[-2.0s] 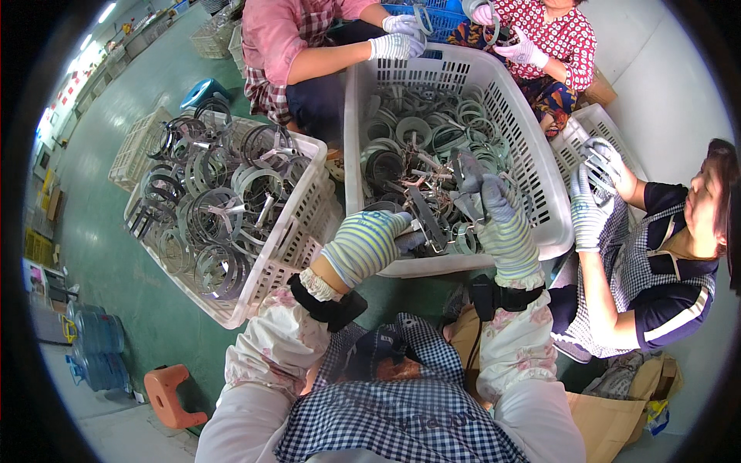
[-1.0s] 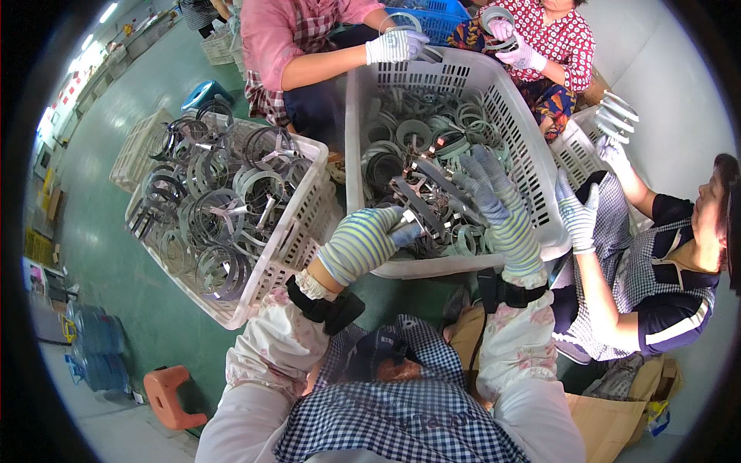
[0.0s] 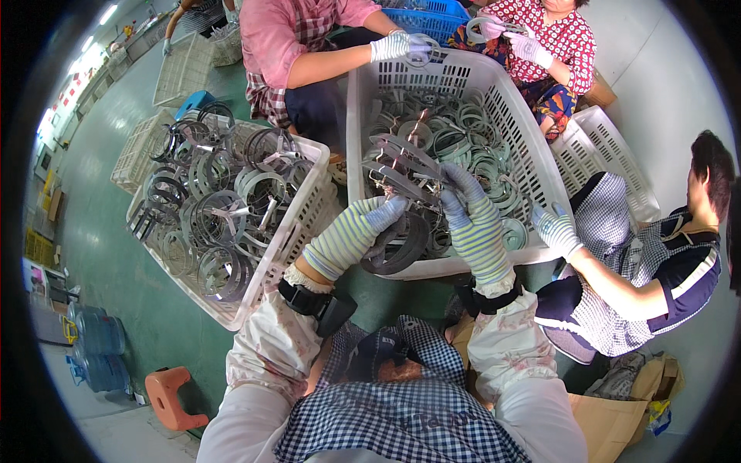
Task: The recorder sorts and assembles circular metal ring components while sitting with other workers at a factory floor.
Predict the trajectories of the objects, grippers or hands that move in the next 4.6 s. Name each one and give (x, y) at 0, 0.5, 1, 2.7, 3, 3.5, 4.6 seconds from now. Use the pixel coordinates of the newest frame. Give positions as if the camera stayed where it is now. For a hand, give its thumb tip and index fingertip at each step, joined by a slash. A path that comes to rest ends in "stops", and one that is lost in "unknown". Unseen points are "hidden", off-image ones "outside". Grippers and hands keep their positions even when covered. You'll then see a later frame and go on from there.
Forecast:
three-pronged metal ring rack: (403, 166) (371, 140) (361, 148) (429, 185) (344, 164) (335, 118) (197, 157)
bunch of gray metal rings: (397, 243) (401, 221) (395, 216) hidden hidden (313, 210) (254, 190)
gray metal ring: (405, 153) (368, 128) (360, 139) (425, 184) (351, 171) hidden hidden
gray metal ring: hidden hidden (411, 216) (449, 166) (326, 158) (332, 89) (181, 151)
left hand: (401, 198)/(398, 229) (370, 177)/(382, 205) (382, 179)/(393, 197) (413, 227)/(409, 216) (394, 184)/(401, 176) (342, 179)/(349, 177) (319, 240)/(306, 210)
right hand: (448, 193)/(448, 166) (426, 206)/(439, 199) (429, 197)/(434, 199) (526, 170)/(496, 163) (415, 209)/(415, 197) (360, 176)/(366, 175) (231, 172)/(239, 166)

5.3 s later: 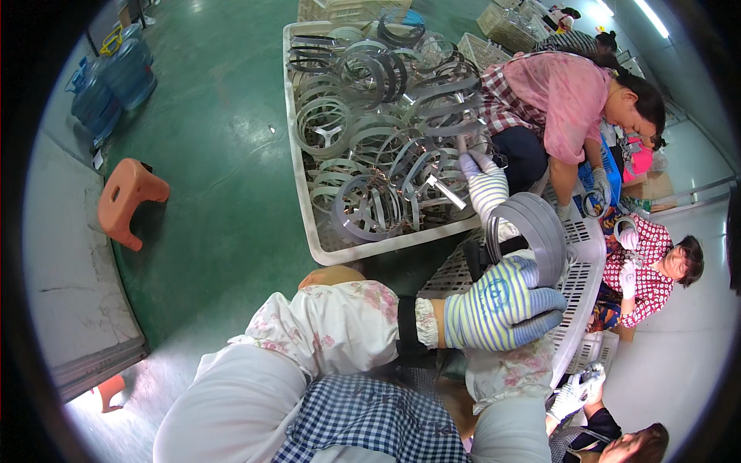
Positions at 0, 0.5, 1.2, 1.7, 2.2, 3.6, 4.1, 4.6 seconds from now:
three-pronged metal ring rack: hidden hidden (513, 279) (545, 294) (551, 300) (557, 286) (558, 292) (552, 325)
bunch of gray metal rings: (527, 238) (526, 235) (524, 280) (514, 244) (522, 257) (524, 259) (534, 258) (546, 287)
gray metal ring: hidden hidden hidden hidden hidden (521, 320) (579, 330) (572, 333)
left hand: (545, 326)/(558, 308) (543, 275)/(559, 264) (541, 259)/(551, 251) (530, 274)/(540, 273) (532, 292)/(545, 284) (534, 300)/(533, 286) (545, 296)/(542, 281) (533, 332)/(539, 316)
right hand: (480, 153)/(479, 151) (539, 231)/(544, 216) (511, 284)/(513, 277) (574, 306)/(561, 303) (577, 347)/(566, 332) (533, 321)/(531, 304) (584, 347)/(583, 334) (585, 349)/(574, 342)

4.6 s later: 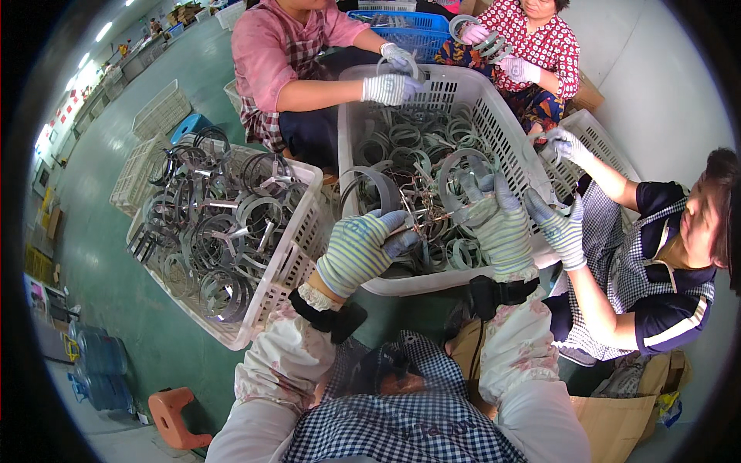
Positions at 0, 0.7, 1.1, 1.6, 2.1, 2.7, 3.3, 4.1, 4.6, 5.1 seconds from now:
three-pronged metal ring rack: (426, 208) (418, 216) (417, 216) (405, 197) (400, 183) (390, 173) (362, 158) (408, 196) (427, 213) (424, 221)
bunch of gray metal rings: (369, 194) (366, 213) (367, 217) (377, 239) (383, 243) (391, 240) (382, 237) (343, 192) (370, 201) (365, 210)
gray metal ring: (467, 185) (440, 203) (425, 207) (400, 186) (401, 187) (390, 180) (356, 171) (400, 204) (420, 221) (417, 228)
gray metal ring: hidden hidden hidden hidden hidden hidden (394, 233) (464, 195) (461, 198) (441, 209)
left hand: (411, 237)/(402, 217) (406, 245)/(398, 232) (410, 249)/(401, 237) (391, 212)/(398, 211) (387, 207)/(398, 227) (370, 194)/(396, 219) (348, 191)/(372, 194) (387, 221)/(379, 204) (409, 242)/(404, 222) (403, 251)/(400, 232)
right hand: (502, 180)/(484, 187) (475, 207)/(456, 215) (435, 231)/(423, 230) (400, 230)/(425, 179) (411, 219)/(440, 164) (415, 209)/(429, 181) (427, 206)/(414, 216) (503, 182)/(486, 185) (504, 182)/(472, 175) (457, 209)/(444, 209)

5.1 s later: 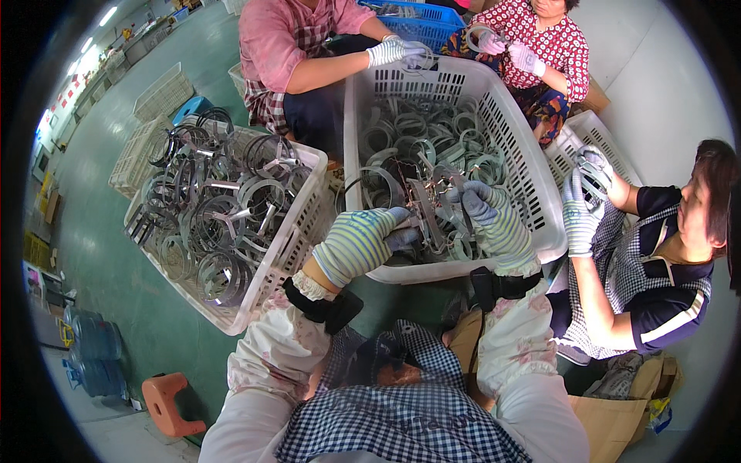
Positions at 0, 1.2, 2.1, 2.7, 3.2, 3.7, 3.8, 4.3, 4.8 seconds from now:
three-pronged metal ring rack: (433, 208) (409, 164) (379, 155) (379, 159) (438, 205) (445, 210) (435, 196) (386, 144) (212, 197)
bunch of gray metal rings: (374, 194) (383, 227) (391, 227) (378, 214) (377, 200) (379, 199) (370, 199) (343, 201) hidden
gray metal ring: (426, 214) (400, 174) (374, 177) (374, 179) (424, 212) (429, 214) (419, 206) hidden hidden
gray metal ring: (452, 197) (414, 151) (379, 145) (379, 146) (452, 201) (454, 205) (442, 191) hidden hidden
gray metal ring: hidden hidden (405, 222) (465, 186) (485, 190) (475, 193) (462, 182) (381, 118) (181, 195)
left hand: (411, 237)/(408, 219) (391, 193)/(408, 210) (362, 197)/(389, 204) (375, 198)/(386, 185) (411, 232)/(411, 221) (413, 234)/(409, 220) (403, 226)/(406, 216) (391, 197)/(400, 185) (364, 212)/(367, 195)
right hand: (468, 197)/(454, 196) (471, 179)/(469, 155) (425, 204)/(436, 207) (491, 188)/(465, 171) (519, 184)/(503, 199) (485, 199)/(473, 207) (491, 179)/(475, 176) (386, 220)/(392, 209) (248, 231)/(257, 210)

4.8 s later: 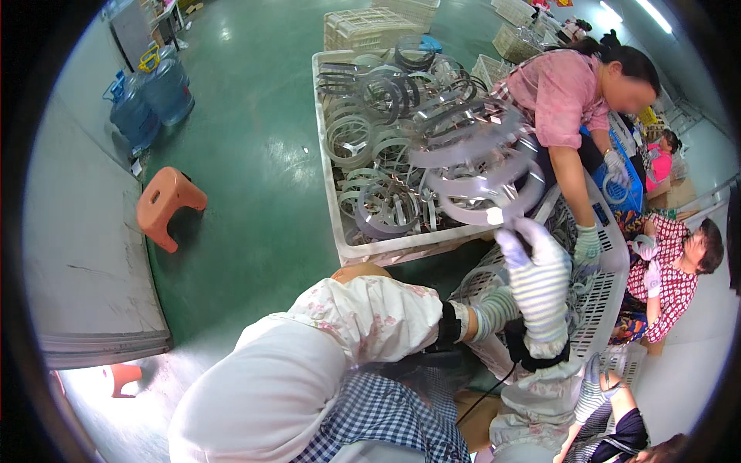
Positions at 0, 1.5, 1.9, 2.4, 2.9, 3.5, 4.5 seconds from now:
three-pronged metal ring rack: (480, 168) (360, 145) (348, 148) (336, 163) stops
three-pronged metal ring rack: hidden hidden hidden hidden hidden (508, 292) (551, 309)
bunch of gray metal rings: hidden hidden hidden (491, 336) (530, 275) (549, 269) (518, 281)
left hand: (520, 281)/(531, 274) (452, 269)/(466, 267) (454, 276)/(472, 278) (512, 357)/(527, 362) (544, 281)/(552, 276) (545, 245)/(550, 238) (533, 324)/(547, 306)
right hand: (500, 233)/(508, 223) (347, 172)/(342, 178) (332, 184)/(330, 191) (445, 173)/(422, 179) (583, 310)/(575, 302) (507, 306)/(511, 295) (582, 319)/(559, 325)

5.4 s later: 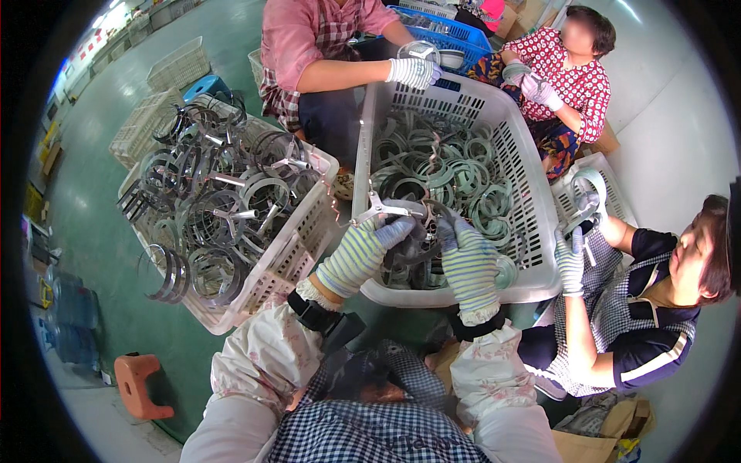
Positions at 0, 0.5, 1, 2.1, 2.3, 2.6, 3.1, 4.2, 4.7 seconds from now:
three-pronged metal ring rack: (380, 197) (417, 219) (428, 247) (425, 235) (423, 235) (424, 235) (417, 238) (416, 207) (413, 200)
bunch of gray metal rings: (405, 237) (369, 211) (373, 221) (365, 234) (363, 233) (363, 236) (365, 242) (370, 233) (398, 266)
gray metal ring: (423, 235) (498, 220) (487, 228) (462, 225) (458, 223) (456, 222) (429, 239) (408, 204) (421, 209)
left hand: (408, 220)/(419, 214) (404, 234)/(413, 229) (400, 261)/(415, 249) (394, 263)/(399, 253) (395, 259)/(399, 252) (399, 261)/(402, 254) (400, 263)/(404, 252) (415, 225)/(412, 236) (409, 224)/(393, 276)
right hand: (441, 227)/(450, 213) (548, 218)/(507, 202) (534, 218)/(503, 229) (459, 248)/(454, 231) (469, 255)/(467, 198) (429, 270)/(455, 199) (412, 255)/(429, 212) (428, 245)/(456, 207) (430, 250)/(451, 205)

